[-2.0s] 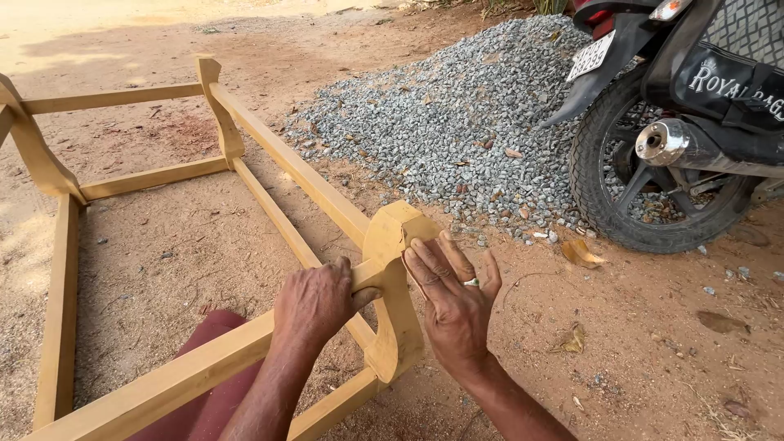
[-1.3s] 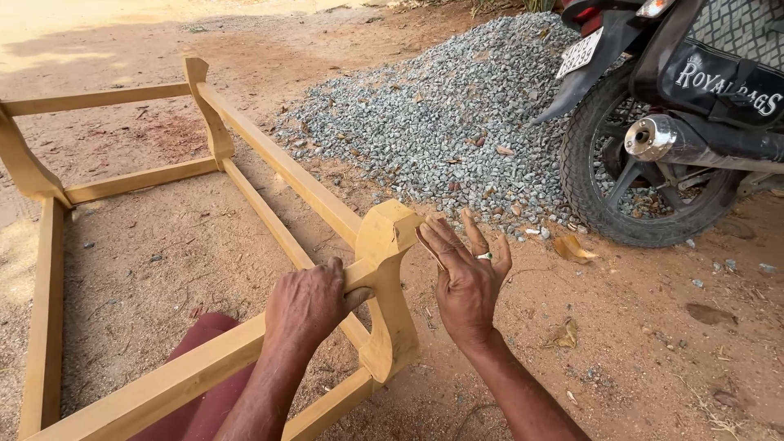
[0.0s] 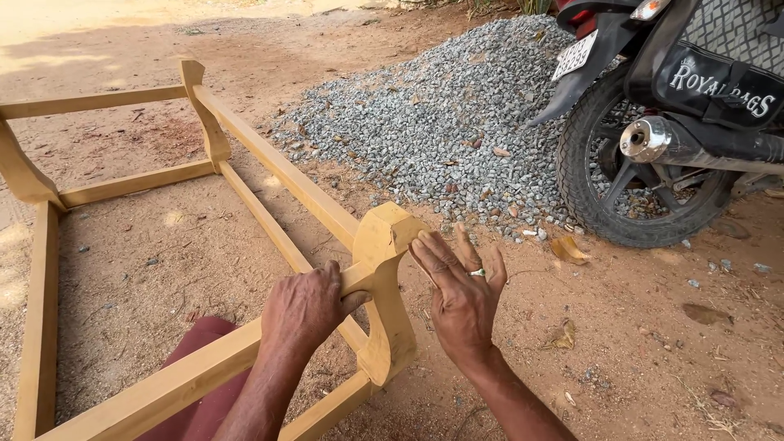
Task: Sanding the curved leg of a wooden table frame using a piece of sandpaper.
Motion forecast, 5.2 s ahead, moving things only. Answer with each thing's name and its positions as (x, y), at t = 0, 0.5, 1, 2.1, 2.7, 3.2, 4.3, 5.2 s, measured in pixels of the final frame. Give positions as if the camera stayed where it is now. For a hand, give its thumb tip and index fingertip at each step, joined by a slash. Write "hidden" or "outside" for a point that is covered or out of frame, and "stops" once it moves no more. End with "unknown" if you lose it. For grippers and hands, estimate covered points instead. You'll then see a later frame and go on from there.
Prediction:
small folded piece of reddish sandpaper: (429, 256) (450, 251) (438, 247) (417, 253) (415, 261) (413, 231) (419, 249) (437, 236)
right hand: (442, 272)/(415, 246) (454, 268)/(442, 241) (434, 268)/(425, 231) (432, 283)/(408, 241) (425, 290)/(408, 246) (423, 257)/(406, 218) (433, 278)/(412, 235) (442, 259)/(435, 218)

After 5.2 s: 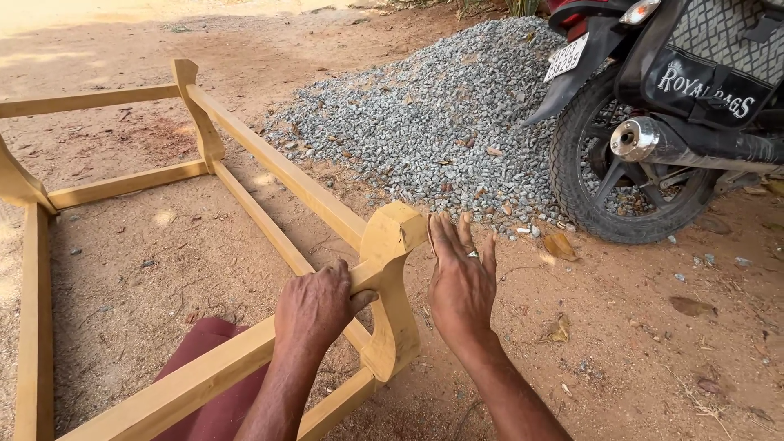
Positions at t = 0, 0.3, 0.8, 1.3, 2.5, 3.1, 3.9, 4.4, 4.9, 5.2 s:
small folded piece of reddish sandpaper: (441, 235) (439, 236) (436, 251) (433, 235) (419, 241) (421, 250) (413, 230) (426, 251) (421, 227) (423, 229)
right hand: (446, 257)/(439, 218) (444, 260)/(440, 220) (444, 280)/(433, 236) (440, 256)/(428, 220) (447, 272)/(413, 231) (433, 282)/(412, 245) (434, 254)/(408, 215) (437, 279)/(417, 239) (435, 249)/(408, 219) (437, 246)/(408, 220)

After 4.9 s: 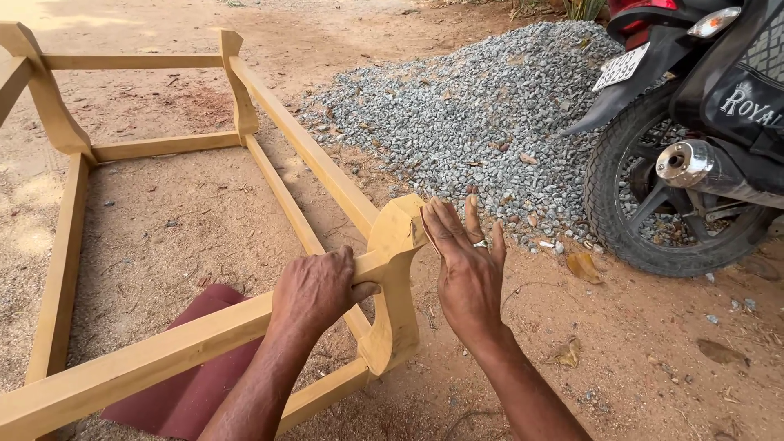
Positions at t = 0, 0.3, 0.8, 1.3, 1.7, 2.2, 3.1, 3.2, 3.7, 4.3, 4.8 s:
small folded piece of reddish sandpaper: (437, 224) (439, 226) (467, 232) (454, 215) (459, 219) (463, 227) (464, 233) (457, 224) (449, 234) (426, 233) (459, 232)
right hand: (450, 250)/(426, 214) (451, 247)/(424, 215) (483, 251)/(448, 230) (467, 233)/(434, 216) (471, 236)/(440, 222) (477, 241)/(443, 229) (482, 252)/(446, 233) (462, 246)/(433, 226) (466, 252)/(431, 235) (442, 251)/(409, 237) (466, 252)/(435, 241)

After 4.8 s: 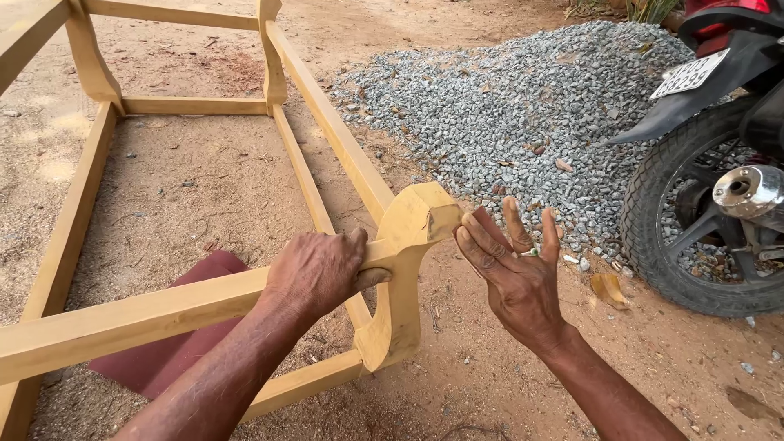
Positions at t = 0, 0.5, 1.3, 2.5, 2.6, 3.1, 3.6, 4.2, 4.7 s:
small folded piece of reddish sandpaper: (480, 230) (449, 235) (478, 231) (452, 213) (476, 233) (467, 220) (484, 233) (474, 222) (479, 227)
right hand: (484, 254)/(451, 236) (468, 257)/(426, 243) (492, 253)/(452, 243) (459, 244)/(434, 213) (488, 261)/(456, 231) (472, 245)/(452, 205) (495, 264)/(466, 229) (480, 250)/(459, 211) (475, 248)/(461, 213)

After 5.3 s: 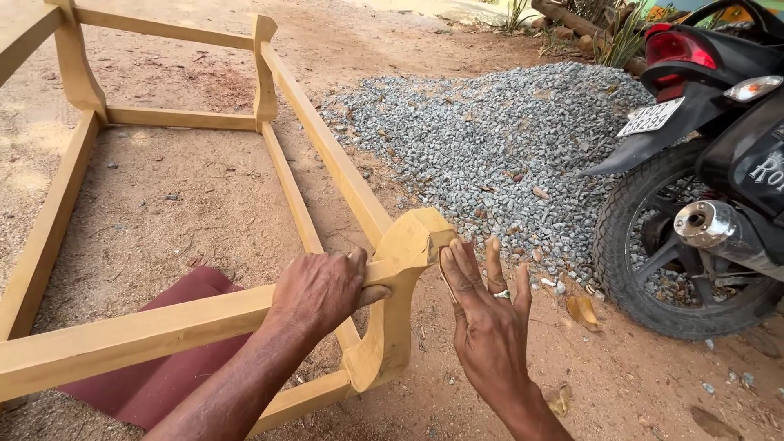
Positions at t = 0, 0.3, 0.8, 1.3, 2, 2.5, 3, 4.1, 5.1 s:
small folded piece of reddish sandpaper: (458, 265) (446, 268) (452, 244) (443, 262) (442, 257) (438, 259) (455, 253) (459, 260) (447, 348)
left hand: (389, 293)/(347, 275) (387, 296)/(345, 277) (387, 292)/(339, 276) (383, 293)/(341, 275) (384, 293)/(340, 274) (381, 291)/(338, 274) (382, 291)/(338, 273) (380, 292)/(335, 274) (421, 280)/(460, 242)
right hand: (459, 296)/(443, 255) (443, 303)/(437, 255) (450, 274)/(447, 227) (442, 300)/(437, 244) (445, 291)/(434, 242) (443, 299)/(433, 244) (453, 281)/(453, 234) (448, 289)/(457, 243) (470, 355)/(457, 338)

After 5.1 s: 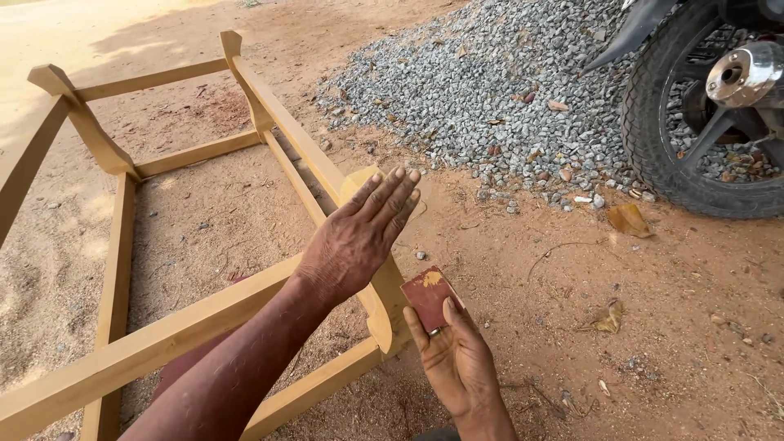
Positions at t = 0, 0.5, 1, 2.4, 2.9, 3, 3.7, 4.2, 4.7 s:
small folded piece of reddish sandpaper: (431, 298) (457, 209) (428, 216) hidden hidden hidden (418, 362) stops
left hand: (388, 239)/(415, 193) (377, 415)/(378, 403) (368, 400)/(364, 362) (431, 188)/(417, 194) (395, 166)/(413, 175) (391, 163)/(406, 176) (404, 218)/(388, 167) (378, 321)/(397, 292) (373, 329)/(378, 252)
right hand: (452, 299)/(441, 286) (463, 224)/(469, 187) (436, 229)/(426, 196) unknown

